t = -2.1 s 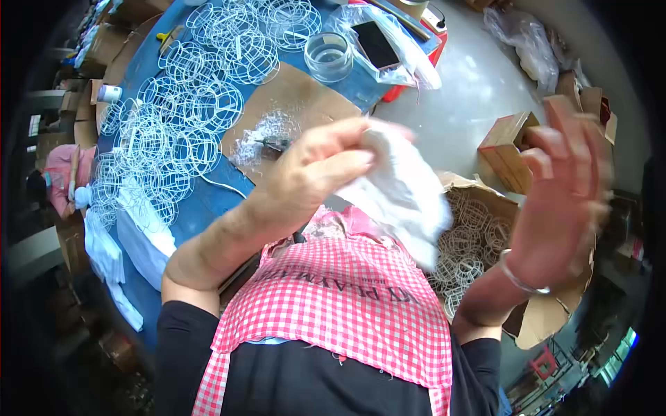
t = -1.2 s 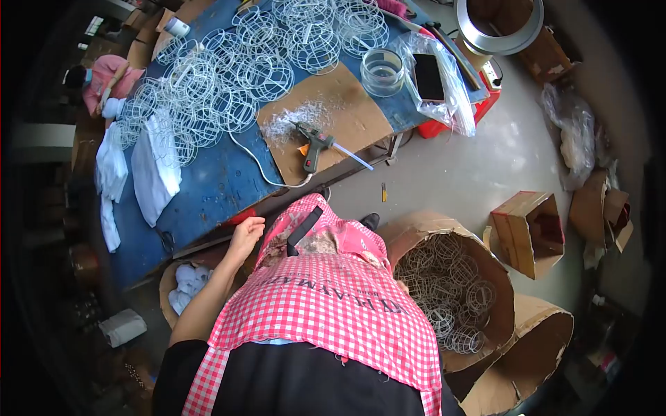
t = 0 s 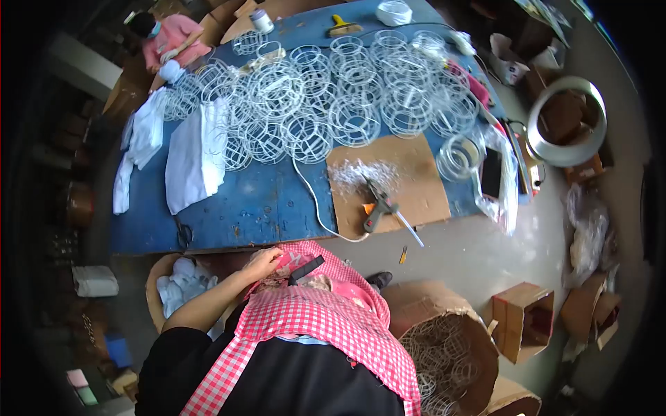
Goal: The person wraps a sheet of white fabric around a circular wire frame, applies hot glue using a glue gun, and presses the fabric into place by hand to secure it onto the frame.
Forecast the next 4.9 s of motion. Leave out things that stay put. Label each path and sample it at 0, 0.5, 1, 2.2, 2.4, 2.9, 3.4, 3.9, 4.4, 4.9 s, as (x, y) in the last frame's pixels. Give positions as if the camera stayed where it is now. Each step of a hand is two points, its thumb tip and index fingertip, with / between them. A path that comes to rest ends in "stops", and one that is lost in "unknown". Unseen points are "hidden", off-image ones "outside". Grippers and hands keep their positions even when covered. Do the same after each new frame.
round white wire frame: hidden hidden hidden (196, 188) (236, 217) (257, 235) (258, 237) (257, 231) (256, 216) (251, 206)
left hand: (279, 260)/(282, 253) (251, 215)/(253, 208) (256, 226)/(255, 217) (209, 229)/(209, 212) (218, 226)/(228, 209) (244, 242)/(236, 220) (243, 245)/(240, 226) (236, 226)/(241, 223) (228, 213)/(232, 206) (206, 188)/(200, 184)
right hand: (385, 332)/(387, 331) (358, 307)/(363, 308) (302, 235)/(307, 237) (208, 192)/(214, 186) (259, 217)/(263, 213) (285, 238)/(289, 226) (286, 247)/(291, 238) (281, 237)/(284, 225) (277, 237)/(282, 219) (269, 237)/(280, 220)

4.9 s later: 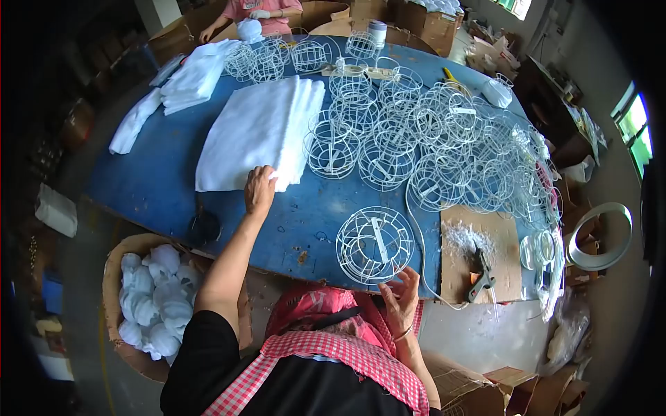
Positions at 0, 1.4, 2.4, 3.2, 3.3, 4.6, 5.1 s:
white fabric sheet: (247, 135) (246, 134) (170, 130) (205, 276) (236, 286) (322, 332) (323, 338)
left hand: (277, 180)/(270, 171) (262, 170)/(263, 175) (116, 128)/(123, 126) (211, 292)/(217, 290) (262, 314)/(266, 312) (301, 300)/(327, 287) (338, 322)/(353, 314)
right hand: (380, 286)/(402, 267) (312, 305)/(305, 280) (270, 201)/(262, 181) (251, 251)/(249, 262) (258, 259)/(247, 267) (362, 342)/(338, 344) (347, 352)/(328, 352)

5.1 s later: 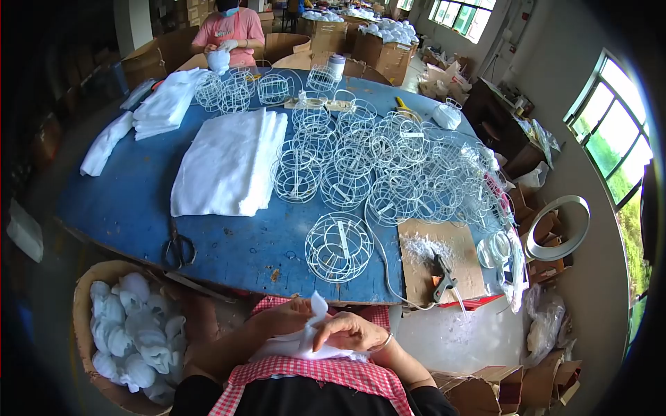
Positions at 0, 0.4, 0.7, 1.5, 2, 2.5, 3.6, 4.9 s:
round white wire frame: (338, 246) (338, 246) (338, 246) (338, 246) (364, 259) (358, 268) (376, 275) (375, 283)
white fabric sheet: (307, 339) (315, 309) (320, 312) (337, 300) (352, 314) (343, 313) (365, 315) (356, 311)
left hand: (318, 325)/(330, 318) (307, 272)/(304, 271) (312, 268)/(308, 263) (310, 241)/(303, 245) (342, 275)/(334, 276) (349, 287)/(341, 284) (366, 303)/(369, 298) (335, 285)/(337, 281)
right hand: (333, 346)/(315, 347) (345, 307)/(351, 284) (349, 305)/(355, 300) (374, 315)/(380, 301) (373, 306)/(385, 288) (369, 309)/(374, 299) (377, 306)/(384, 304) (392, 312)/(395, 311)

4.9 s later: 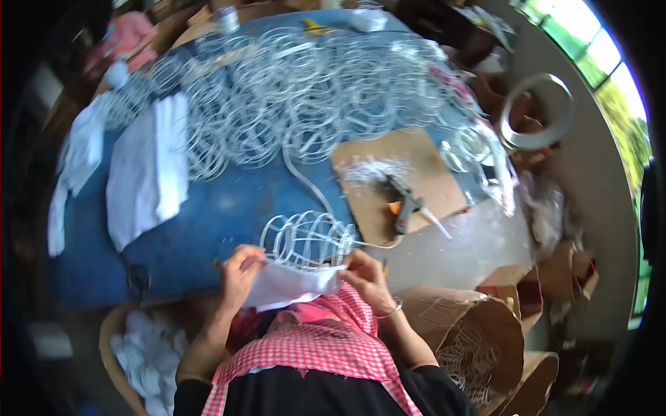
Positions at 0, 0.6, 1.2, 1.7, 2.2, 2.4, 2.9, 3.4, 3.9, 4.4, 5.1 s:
round white wire frame: (307, 243) (303, 244) (303, 247) (304, 246) (297, 247) (288, 244) (289, 242) (289, 239) (289, 237) (288, 234) (275, 238)
white fabric sheet: (293, 284) (286, 282) (292, 281) (291, 283) (295, 284) (287, 282) (300, 278) (306, 276) (296, 279) stops
hot glue gun: (406, 203) (406, 203) (406, 203) (406, 203) (406, 203) (406, 203) (406, 203) (406, 203) (406, 203) (406, 197) (399, 253)
left hand: (263, 262)/(262, 257) (267, 256)/(263, 256) (265, 258)/(262, 259) (269, 257)/(263, 260) (266, 265)/(259, 268) (266, 265)/(251, 254) (300, 288)/(295, 268) (295, 280)/(304, 261) (299, 285)/(312, 267) (300, 282)/(314, 264) (290, 286)/(305, 266)
right hand: (338, 272)/(342, 270) (338, 272)/(343, 269) (341, 277)/(345, 274) (341, 273)/(345, 271) (337, 266)/(341, 265) (328, 260)/(333, 259) (327, 258)/(333, 256) (329, 257)/(332, 253) (346, 270)/(335, 263) (402, 213)/(404, 215) (369, 277)/(373, 251)

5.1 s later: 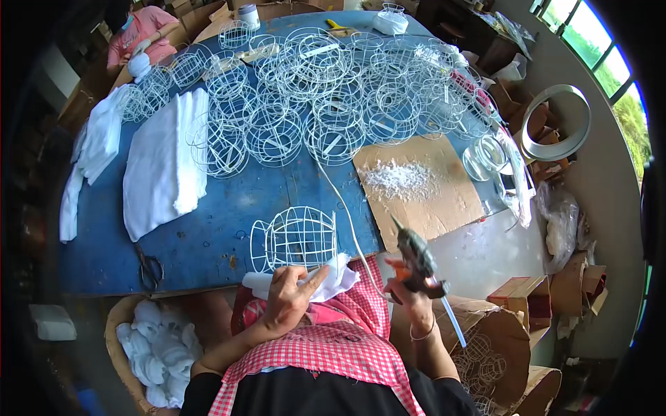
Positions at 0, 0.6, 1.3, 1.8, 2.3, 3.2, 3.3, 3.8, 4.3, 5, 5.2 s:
round white wire frame: (296, 239) (281, 239) (280, 239) (281, 240) (282, 240) (290, 239) (293, 239) (294, 239) (296, 239) (292, 241) (291, 241)
white fabric sheet: (314, 283) (306, 283) (305, 282) (307, 283) (308, 283) (307, 282) (309, 282) (305, 282) (302, 282) (274, 286) (272, 286)
hot glue gun: (418, 260) (395, 261) (389, 267) (369, 267) (367, 264) (386, 269) (379, 273) (378, 271) (376, 274) (367, 272) (361, 272)
left hand: (307, 287)/(325, 269) (288, 285)/(304, 265) (290, 285)/(304, 266) (293, 287)/(307, 268) (294, 287)/(308, 269) (305, 286)/(325, 269) (310, 286)/(328, 268) (315, 284)/(330, 265) (317, 285)/(331, 266) (319, 287)/(329, 270) (317, 288)/(327, 270)
right hand: (387, 282)/(393, 257) (386, 288)/(384, 277) (385, 292)/(384, 282) (368, 295)/(368, 280) (362, 289)/(365, 279) (380, 293)/(382, 280) (375, 298)/(380, 285) (372, 298)/(377, 285) (371, 300)/(378, 286) (366, 299)/(372, 287) (361, 298)/(368, 286)

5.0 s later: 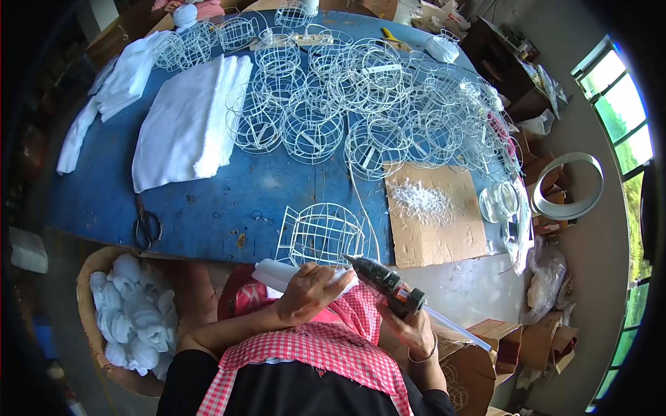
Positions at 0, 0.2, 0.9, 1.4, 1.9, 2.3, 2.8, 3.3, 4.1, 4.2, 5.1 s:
round white wire frame: (321, 236) (319, 236) (315, 237) (312, 238) (310, 238) (308, 238) (311, 237) (309, 234) stops
white fabric sheet: (291, 278) (288, 277) (278, 277) (273, 277) (271, 278) (269, 277) (277, 277) (290, 277) (322, 275) stops
hot glue gun: (387, 283) (382, 282) (351, 276) (327, 268) (296, 262) (302, 267) (354, 275) (379, 277) (437, 220) (442, 222) (442, 222)
left hand: (336, 287)/(352, 273) (334, 288)/(349, 272) (335, 290)/(347, 275) (334, 290)/(345, 276) (337, 289)/(342, 278) (335, 290)/(343, 275) (328, 288)/(343, 275) (323, 284)/(338, 269) (312, 274)/(306, 265) (313, 272)/(306, 265) (314, 268)/(302, 273)
right hand: (379, 308)/(386, 298) (378, 306)/(385, 296) (364, 299)/(372, 287) (357, 291)/(364, 282) (341, 281)/(345, 269) (345, 287)/(349, 276) (375, 298)/(384, 287) (384, 300)/(391, 281) (436, 230)/(445, 238) (433, 231)/(439, 232) (338, 252)/(343, 257)

